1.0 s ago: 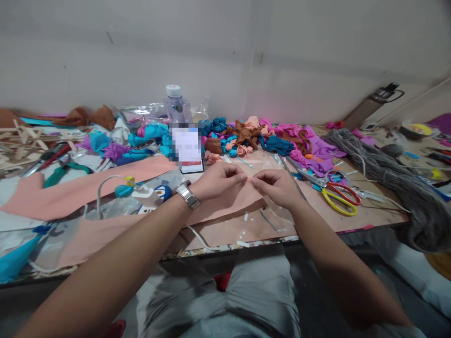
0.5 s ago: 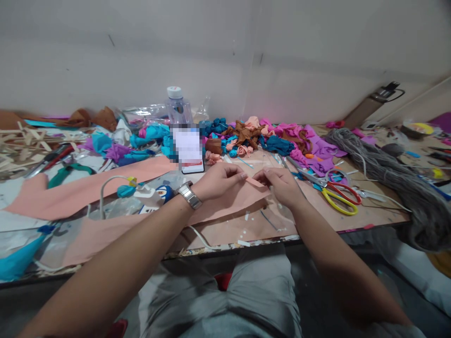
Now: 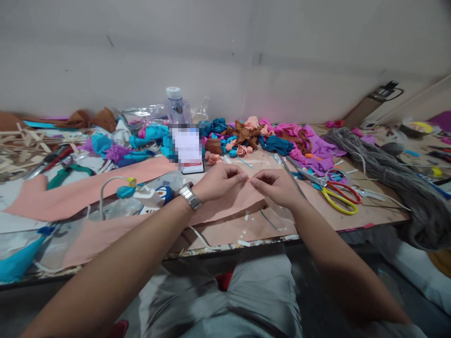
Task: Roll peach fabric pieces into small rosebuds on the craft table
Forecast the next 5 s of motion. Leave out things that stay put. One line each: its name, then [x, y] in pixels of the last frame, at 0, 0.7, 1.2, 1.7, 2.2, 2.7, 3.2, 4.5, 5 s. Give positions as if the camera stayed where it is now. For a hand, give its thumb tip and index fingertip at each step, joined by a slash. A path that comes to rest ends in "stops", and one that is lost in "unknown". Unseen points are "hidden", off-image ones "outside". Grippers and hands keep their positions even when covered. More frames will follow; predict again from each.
long peach fabric strip: [229, 203] [228, 198] [224, 194] [227, 190] [235, 193] [236, 189] [237, 190] [236, 196] [229, 191]
left hand: [249, 175]/[243, 184] [242, 168]/[237, 177] [237, 161]/[233, 173] [234, 162]/[232, 171] [238, 166]/[236, 174] [238, 166]/[235, 175] [238, 167]/[237, 173] [243, 171]/[241, 178] [238, 164]/[235, 174]
right hand: [250, 180]/[251, 185] [255, 175]/[256, 181] [238, 165]/[242, 171] [241, 166]/[244, 172] [242, 170]/[245, 176] [243, 169]/[244, 176] [242, 170]/[245, 177] [244, 172]/[246, 178] [245, 168]/[247, 174]

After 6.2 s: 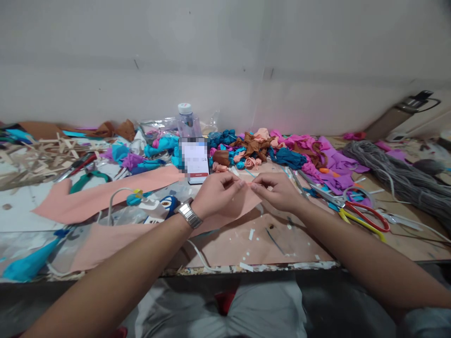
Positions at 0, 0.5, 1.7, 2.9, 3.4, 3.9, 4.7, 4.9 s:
left hand: [246, 183]/[243, 191] [249, 186]/[246, 194] [236, 171]/[235, 180] [249, 184]/[248, 191] [247, 185]/[247, 191] [247, 186]/[248, 191] [250, 187]/[250, 190] [251, 188]/[250, 191]

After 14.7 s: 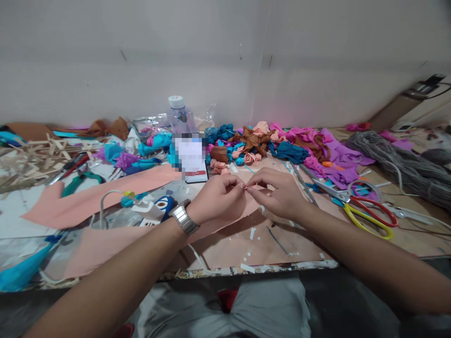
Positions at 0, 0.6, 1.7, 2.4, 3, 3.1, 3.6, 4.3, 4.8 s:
long peach fabric strip: [240, 212] [237, 212] [247, 207] [251, 206] [248, 207] [247, 208] [252, 208] [245, 204] [244, 205]
right hand: [250, 188]/[248, 189] [251, 188]/[248, 189] [251, 187]/[252, 192] [250, 188]/[253, 194] [254, 184]/[251, 186] [251, 188]/[251, 190] [252, 188]/[255, 194] [255, 183]/[258, 187] [258, 181]/[257, 187]

